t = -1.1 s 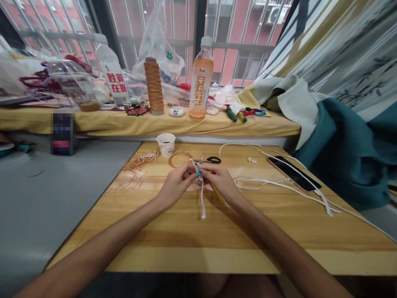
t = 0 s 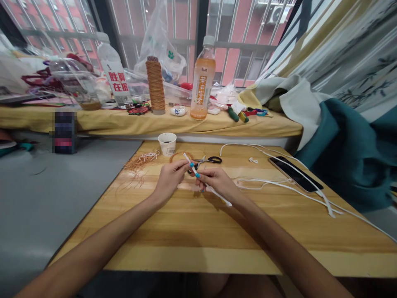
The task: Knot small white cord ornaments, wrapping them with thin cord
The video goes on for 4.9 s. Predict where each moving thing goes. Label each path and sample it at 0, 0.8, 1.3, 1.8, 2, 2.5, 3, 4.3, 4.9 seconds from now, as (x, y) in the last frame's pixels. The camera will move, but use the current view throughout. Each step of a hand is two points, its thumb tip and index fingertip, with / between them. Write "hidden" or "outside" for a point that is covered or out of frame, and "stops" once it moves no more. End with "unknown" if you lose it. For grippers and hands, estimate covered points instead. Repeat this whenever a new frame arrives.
short white cord ornament with thin wrapping cord: (199, 176) (199, 177) (195, 175) (195, 174) (198, 170) (202, 169) (199, 177) (193, 169) (192, 172)
left hand: (192, 164)/(195, 165) (197, 168)/(196, 171) (195, 169)/(193, 175) (197, 168)/(195, 173) (193, 165)/(196, 165) (194, 179)/(200, 173) (196, 181)/(202, 177) (194, 170)/(196, 170) (194, 168)/(193, 168)
right hand: (195, 176)/(192, 180) (195, 177)/(193, 183) (197, 184)/(194, 189) (195, 179)/(191, 181) (197, 174)/(194, 175) (201, 170)/(198, 168) (200, 172)/(198, 174) (194, 175)/(191, 178) (192, 178)/(191, 181)

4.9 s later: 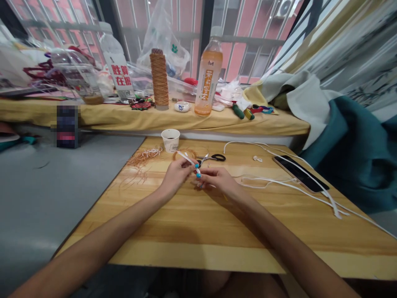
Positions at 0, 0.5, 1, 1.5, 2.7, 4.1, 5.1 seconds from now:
left hand: (199, 166)/(197, 165) (191, 157)/(193, 145) (197, 171)/(201, 169) (196, 171)/(199, 170) (197, 173)/(201, 172) (197, 176)/(202, 173) (199, 173)/(200, 169)
right hand: (196, 176)/(195, 178) (203, 173)/(203, 180) (203, 174)/(201, 177) (203, 175)/(201, 175) (202, 172)/(201, 178) (201, 172)/(202, 177) (203, 169)/(201, 175)

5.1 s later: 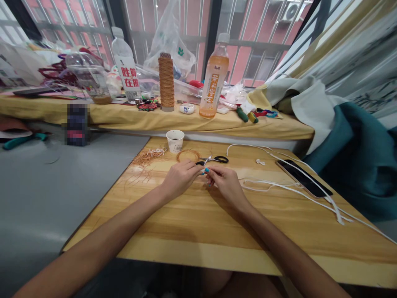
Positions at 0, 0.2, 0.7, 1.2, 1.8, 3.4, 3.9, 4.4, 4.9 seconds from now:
smartphone with lit screen: (77, 125) (77, 125) (77, 125) (77, 125) (77, 125) (77, 135) (76, 142) (105, 130) (129, 120)
left hand: (202, 173)/(204, 170) (201, 169)/(203, 169) (203, 164)/(205, 166) (201, 168)/(201, 170) (204, 169)/(206, 169) (97, 142)/(78, 138) (96, 137)/(72, 140) unknown
right hand: (206, 170)/(204, 176) (206, 169)/(202, 168) (209, 164)/(207, 166) (200, 175)/(198, 174) (203, 176)/(201, 184) (207, 181)/(206, 188) stops

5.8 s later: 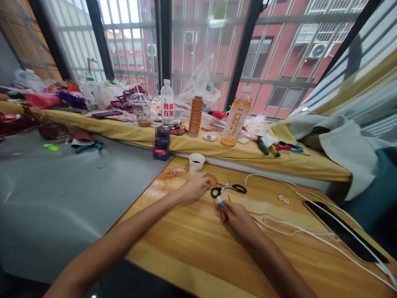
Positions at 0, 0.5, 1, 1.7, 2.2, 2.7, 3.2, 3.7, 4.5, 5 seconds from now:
short white cord ornament with thin wrapping cord: (220, 201) (220, 202) (232, 198) (233, 197) (230, 197) (218, 203) (218, 201) (223, 200) (225, 208) (224, 203)
left hand: (207, 185)/(209, 185) (208, 188)/(206, 187) (211, 193)/(215, 191) (227, 207)/(228, 192) (216, 193)/(220, 192) (219, 196)/(219, 192) (219, 194)/(215, 195) (221, 201)/(224, 196) (220, 210)/(225, 207) (223, 208)/(224, 204)
right hand: (222, 205)/(221, 216) (221, 204)/(219, 215) (231, 192)/(230, 199) (232, 192)/(231, 197) (226, 194)/(222, 198) (217, 202)/(212, 205) (216, 201)/(213, 206) (225, 194)/(222, 205) (221, 198)/(225, 212) (225, 193)/(226, 207)

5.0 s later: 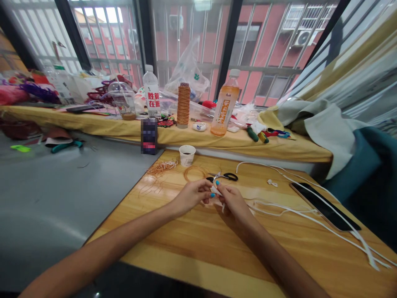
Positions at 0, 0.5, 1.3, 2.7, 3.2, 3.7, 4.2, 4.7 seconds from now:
short white cord ornament with thin wrapping cord: (216, 191) (218, 191) (213, 191) (217, 193) (213, 189) (211, 193) (208, 193) (205, 198)
left hand: (215, 196)/(216, 192) (216, 197)/(217, 198) (209, 197)/(207, 199) (210, 197)/(213, 200) (209, 197)/(208, 197) (205, 193)/(208, 195) (203, 194)/(204, 196) (203, 194)/(205, 197)
right hand: (216, 182)/(218, 195) (217, 183)/(220, 195) (214, 197)/(212, 202) (216, 183)/(219, 193) (213, 195)/(212, 199) (214, 187)/(215, 199) (211, 191)/(211, 200) (207, 197)/(206, 202)

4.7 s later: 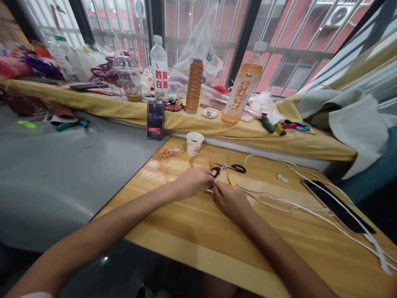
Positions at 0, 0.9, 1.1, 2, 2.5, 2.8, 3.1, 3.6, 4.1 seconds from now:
short white cord ornament with thin wrapping cord: (212, 187) (221, 180) (224, 182) (223, 181) (220, 177) (211, 184) (215, 179) (218, 176) (217, 176)
left hand: (210, 184)/(211, 186) (217, 185)/(215, 187) (219, 182)/(218, 186) (220, 179)/(219, 183) (214, 177)/(216, 181) (213, 178)/(216, 181) (214, 176)/(218, 179) (219, 175)/(220, 167) (216, 175)/(216, 177)
right hand: (213, 187)/(212, 191) (221, 181)/(218, 187) (225, 174)/(222, 182) (224, 174)/(224, 184) (222, 176)/(220, 182) (217, 184)/(211, 187) (216, 181)/(212, 188) (219, 177)/(214, 180) (219, 179)/(214, 180)

